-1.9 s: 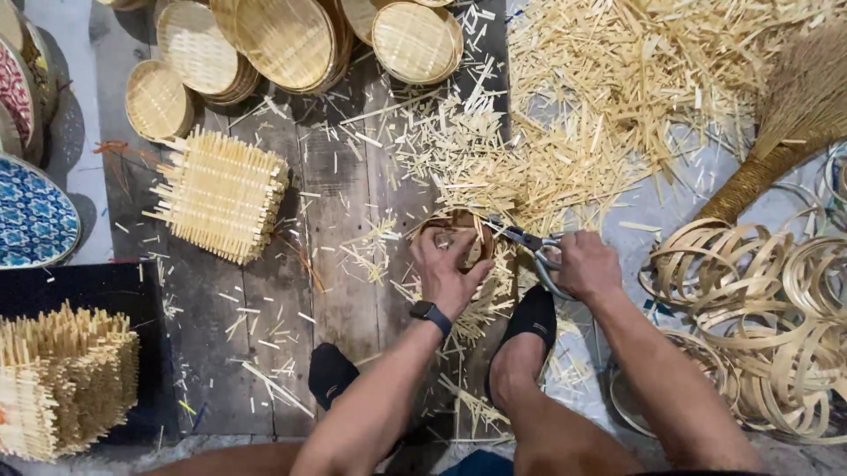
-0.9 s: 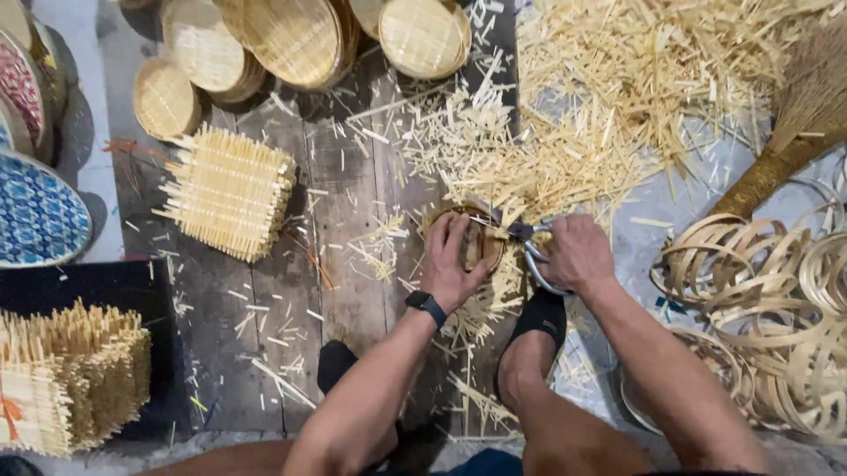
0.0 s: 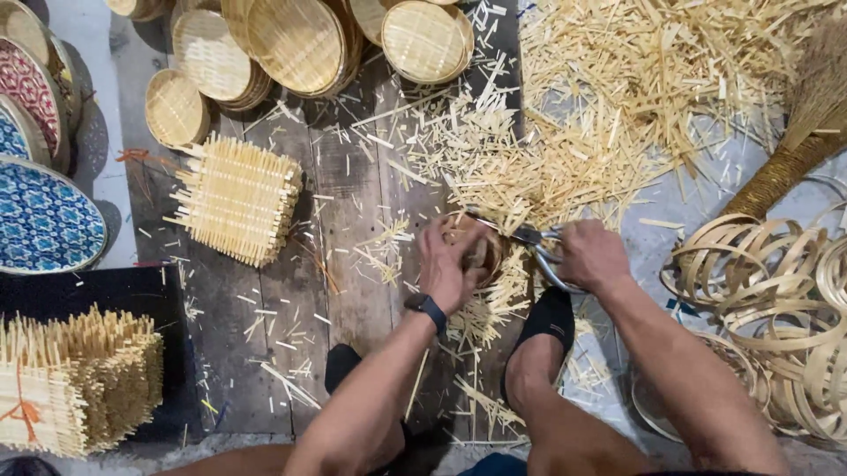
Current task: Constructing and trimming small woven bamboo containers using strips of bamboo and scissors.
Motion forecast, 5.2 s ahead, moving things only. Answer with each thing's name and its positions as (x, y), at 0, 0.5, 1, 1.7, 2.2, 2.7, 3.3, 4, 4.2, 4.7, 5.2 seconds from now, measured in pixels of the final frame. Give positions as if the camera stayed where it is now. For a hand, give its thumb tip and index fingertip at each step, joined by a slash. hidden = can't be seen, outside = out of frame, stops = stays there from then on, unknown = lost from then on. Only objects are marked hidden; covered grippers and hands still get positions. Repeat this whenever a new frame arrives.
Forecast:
large metal scissors: (533, 238) (547, 237) (624, 209) stops
round wooden mold with block handle: (466, 249) (469, 250) (480, 267) (474, 257) (473, 251) (468, 259) (486, 267) (492, 257) (473, 264) (457, 259) (457, 253)
square woven bamboo mat: (236, 197) (236, 197) (236, 197) (236, 197) (236, 197) (236, 197) (236, 197) (236, 197) (236, 197) (233, 192) (261, 205)
left hand: (472, 272)/(480, 224) (488, 276)/(493, 234) (484, 231)/(485, 225) (443, 243)/(438, 239) (436, 254)/(442, 250) (444, 275)/(447, 266) (458, 234)/(465, 226) (447, 230)/(455, 208) (452, 241)/(445, 229) (269, 222)/(244, 210) (283, 260)/(281, 247)
right hand: (550, 255)/(571, 235) (567, 254)/(585, 245) (526, 260)/(532, 246) (507, 277)/(506, 281) (503, 271)/(502, 274) (501, 269)/(499, 273) (496, 266)/(501, 262) (524, 264)/(505, 255) (509, 256)/(494, 252) (493, 267)/(489, 260) (495, 264)/(491, 265)

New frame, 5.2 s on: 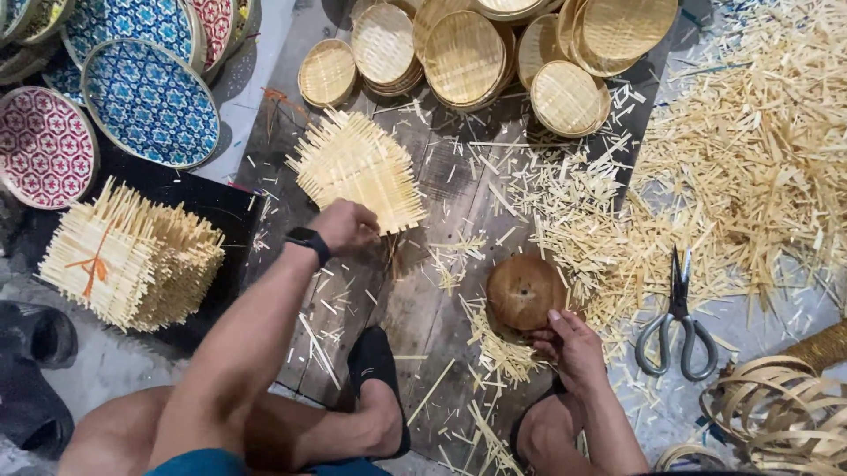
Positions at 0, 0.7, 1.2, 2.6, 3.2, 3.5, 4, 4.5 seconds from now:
square woven bamboo mat: (368, 182) (380, 213) (495, 231) (537, 282) (543, 292) stops
thin bamboo ring: hidden hidden hidden outside outside outside (714, 400) outside
left hand: (372, 235)/(373, 224) (337, 227)/(332, 221) (433, 207)/(428, 196) (506, 319)/(504, 315) (530, 341)/(530, 341) (620, 409)/(626, 381) (656, 378)/(661, 382) outside/(749, 446)
right hand: (554, 316)/(547, 316) (558, 317)/(549, 322) (605, 293)/(586, 290) (564, 302)/(578, 299) outside outside (706, 455)/(716, 447) outside

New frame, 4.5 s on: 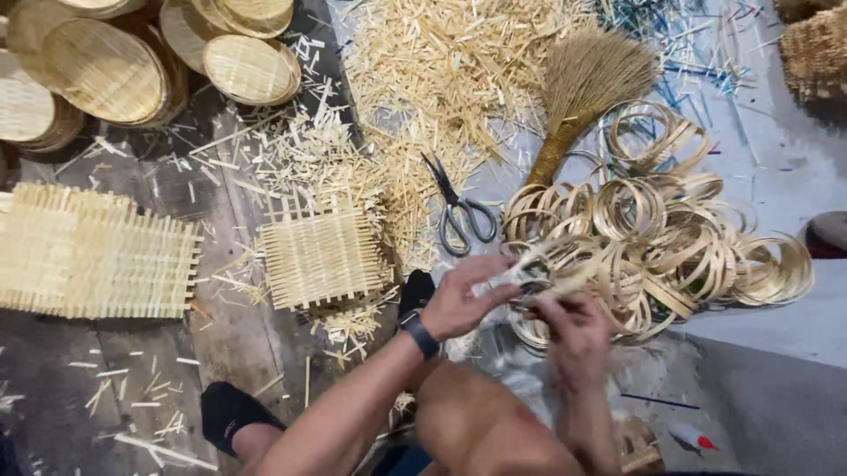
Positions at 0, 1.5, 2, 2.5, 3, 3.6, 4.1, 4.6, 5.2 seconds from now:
thin bamboo ring: (545, 274) (309, 276) (287, 260) (306, 274) (306, 269) (310, 262) (320, 277) (308, 271) (313, 267)
left hand: (508, 284)/(496, 254) (288, 217)/(288, 236) (249, 227)/(254, 233) (273, 268)/(268, 264) (271, 263)/(266, 257) (276, 257)/(273, 253) (309, 229)/(308, 223) (301, 228)/(303, 225) (290, 222)/(294, 225)
right hand: (548, 299)/(551, 293) (346, 197)/(369, 235) (338, 235)/(341, 229) (345, 248)/(352, 241) (345, 251)/(353, 244) (356, 247)/(362, 243) (324, 290)/(330, 311) (326, 285)/(334, 300) (349, 221)/(356, 234)

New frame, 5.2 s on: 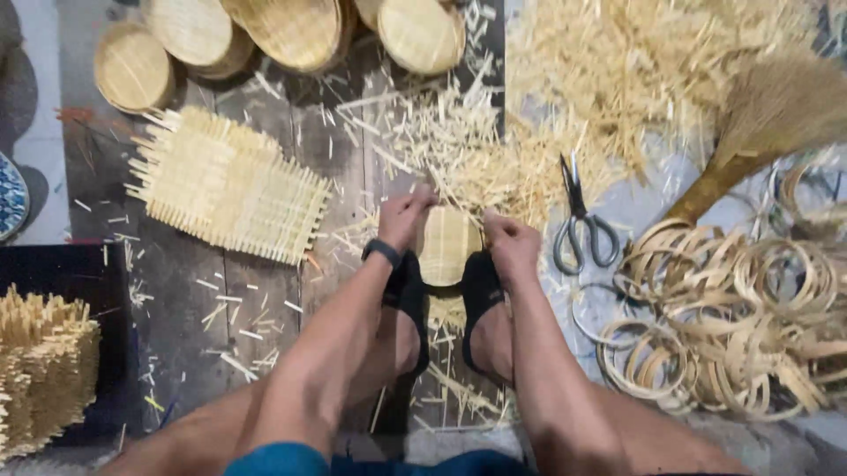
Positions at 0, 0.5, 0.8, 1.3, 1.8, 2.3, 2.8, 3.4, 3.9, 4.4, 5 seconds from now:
large metal scissors: (580, 217) (580, 217) (575, 219) (572, 243) (512, 267) (511, 241) (527, 240) (504, 232) (501, 229) (512, 236) (506, 236)
square woven bamboo mat: (450, 238) (483, 259) (493, 238) (500, 200) (480, 200) (474, 200) (487, 203) hidden hidden hidden hidden
left hand: (435, 194)/(435, 197) (433, 246)/(440, 237) (447, 269)/(443, 239) (454, 260)/(471, 224) (461, 260)/(446, 205) (470, 257)/(450, 203) (457, 260)/(447, 206) (469, 247)/(435, 210) (470, 250)/(444, 202) (463, 265)/(452, 209) (454, 262)/(448, 218)
right hand: (494, 210)/(495, 225) (643, 227)/(653, 231) (576, 256)/(599, 240) (548, 268)/(554, 263) (494, 285)/(507, 310) (523, 257)/(543, 249) (528, 257)/(548, 248) (512, 251)/(536, 233) (512, 253)/(537, 231) (520, 248)/(538, 239) (521, 256)/(539, 238)

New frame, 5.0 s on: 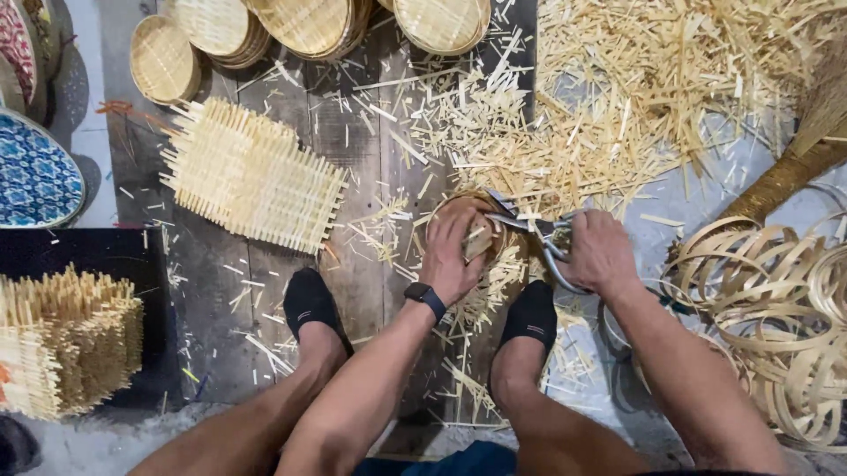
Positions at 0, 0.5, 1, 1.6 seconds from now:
large metal scissors: (539, 227) (528, 223) (532, 224) (604, 206)
round wooden mold with block handle: (468, 230) (466, 231) (472, 237) (478, 264)
thin bamboo ring: (468, 230) (466, 231) (472, 237) (482, 259)
left hand: (477, 255)/(470, 209) (482, 258)/(486, 217) (468, 268)/(490, 241) (478, 225)/(477, 218)
right hand: (556, 248)/(580, 228) (542, 246)/(565, 219) (545, 245)/(572, 227) (509, 255)/(513, 244)

